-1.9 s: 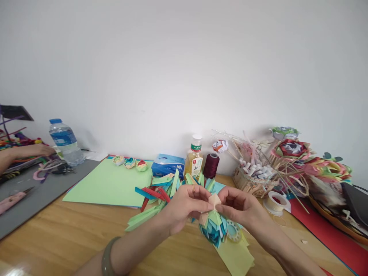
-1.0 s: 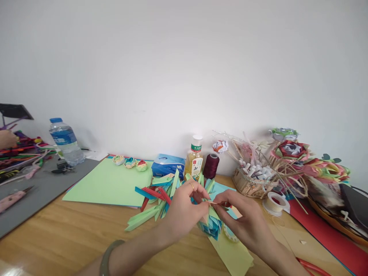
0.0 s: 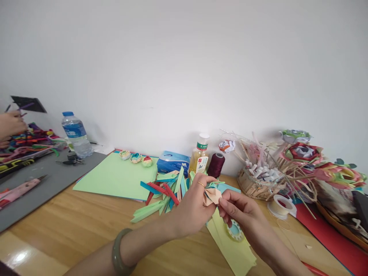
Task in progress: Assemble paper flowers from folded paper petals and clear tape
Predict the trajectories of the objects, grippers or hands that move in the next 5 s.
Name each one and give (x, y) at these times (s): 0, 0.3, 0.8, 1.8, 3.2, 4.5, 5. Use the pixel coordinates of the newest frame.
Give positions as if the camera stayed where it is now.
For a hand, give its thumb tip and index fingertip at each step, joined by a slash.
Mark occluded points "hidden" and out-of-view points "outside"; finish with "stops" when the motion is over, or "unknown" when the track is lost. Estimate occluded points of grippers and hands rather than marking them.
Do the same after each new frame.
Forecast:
blue, green and peach paper flower: (212, 195) (210, 194) (211, 194) (225, 214) (221, 216) (210, 195) (210, 197)
left hand: (214, 201)/(217, 183) (218, 204)/(215, 182) (221, 214)/(217, 181) (228, 201)/(227, 201) (225, 205)/(216, 200) (210, 202)/(214, 194) (216, 207)/(215, 195)
right hand: (217, 197)/(221, 212) (216, 199)/(222, 215) (216, 200)/(226, 216) (222, 196)/(219, 194) (219, 206)/(224, 207) (216, 200)/(220, 211) (216, 204)/(222, 215)

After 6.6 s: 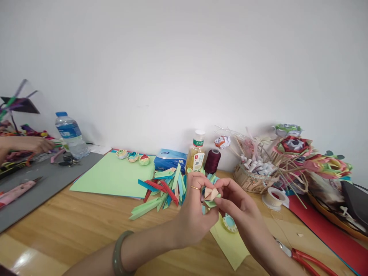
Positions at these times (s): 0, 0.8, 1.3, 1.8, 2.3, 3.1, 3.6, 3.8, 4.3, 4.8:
blue, green and peach paper flower: (210, 196) (211, 198) (210, 189) (214, 198) (211, 196) (206, 204) (200, 257) (200, 257) (203, 258) (200, 258)
left hand: (215, 205)/(214, 191) (221, 213)/(213, 194) (200, 175)/(209, 172) (207, 178)/(219, 181) (200, 171)/(216, 176) (200, 183)/(212, 190) (178, 227)/(185, 219) (180, 225)/(190, 222) (196, 253)/(204, 250) outside/(206, 238)
right hand: (213, 195)/(215, 191) (221, 202)/(220, 192) (232, 193)/(228, 179) (204, 215)/(205, 185) (211, 223)/(210, 172) (202, 221)/(197, 193) outside/(208, 229) (214, 269)/(216, 237) (206, 271)/(202, 246) (202, 268)/(199, 239)

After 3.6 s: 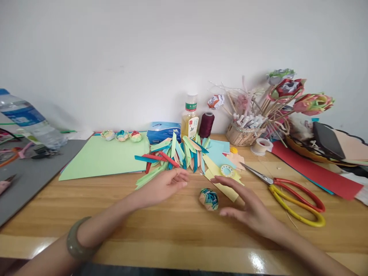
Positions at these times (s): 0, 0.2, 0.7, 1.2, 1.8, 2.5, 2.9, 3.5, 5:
blue, green and peach paper flower: (209, 199) (209, 199) (212, 199) (210, 201) (222, 229) (231, 245) (235, 242) (235, 252) (235, 210)
left hand: (186, 183)/(191, 177) (187, 182)/(196, 178) (205, 198)/(211, 195) (208, 215)/(212, 186) (219, 231)/(220, 204) (220, 228)/(218, 211) (223, 217)/(221, 220) (224, 223)/(218, 222) (239, 216)/(234, 177)
right hand: (218, 211)/(212, 179) (222, 204)/(220, 183) (215, 208)/(209, 193) (211, 207)/(205, 189) (218, 232)/(211, 204) (243, 232)/(218, 196) (239, 207)/(211, 210) (233, 207)/(217, 223) (248, 179)/(212, 175)

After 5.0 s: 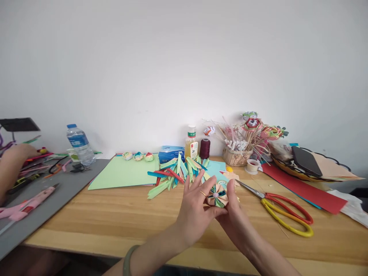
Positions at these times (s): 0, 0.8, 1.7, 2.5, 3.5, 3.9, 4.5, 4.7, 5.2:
blue, green and peach paper flower: (217, 195) (203, 170) (205, 159) (205, 155) stops
left hand: (224, 208)/(219, 178) (204, 181)/(198, 159) (204, 162)/(209, 152) (203, 151)/(207, 150) (204, 152)/(206, 147) (206, 153)/(205, 149) (206, 153)/(206, 149) (206, 153)/(207, 149) (204, 150)/(208, 147)
right hand: (225, 177)/(204, 178) (197, 169)/(197, 168) (206, 167)/(200, 153) (208, 161)/(205, 147) (212, 159)/(211, 158) (210, 159)/(210, 160) (213, 155)/(212, 158) (212, 156)/(211, 158) (214, 155)/(211, 154)

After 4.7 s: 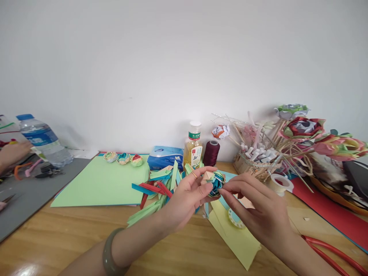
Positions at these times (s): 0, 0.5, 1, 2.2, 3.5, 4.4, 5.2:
blue, green and peach paper flower: (213, 183) (216, 184) (211, 178) (216, 184) (212, 189) (210, 178) (205, 183)
left hand: (215, 181)/(216, 169) (212, 179)/(219, 168) (219, 192)/(215, 161) (217, 197)/(218, 172) (218, 197)/(220, 185) (206, 171)/(213, 168) (210, 180)/(213, 179)
right hand: (226, 187)/(224, 193) (231, 188)/(225, 191) (223, 193)/(221, 169) (220, 192)/(210, 168) (214, 192)/(203, 178) (217, 192)/(211, 162) (211, 193)/(210, 176)

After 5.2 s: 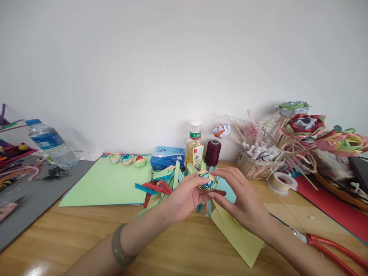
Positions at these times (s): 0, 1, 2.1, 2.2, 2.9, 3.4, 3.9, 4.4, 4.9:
left hand: (211, 179)/(215, 178) (208, 175)/(214, 167) (210, 177)/(213, 164) (212, 179)/(212, 165) (222, 195)/(216, 170) (223, 198)/(221, 177) (225, 200)/(219, 177) (215, 180)/(218, 172) (215, 185)/(216, 175)
right hand: (213, 191)/(211, 175) (221, 189)/(221, 188) (222, 182)/(224, 186) (224, 182)/(223, 184) (225, 190)/(220, 179) (224, 191)/(219, 186) (225, 188)/(221, 193) (218, 189)/(216, 195) (242, 158)/(240, 159)

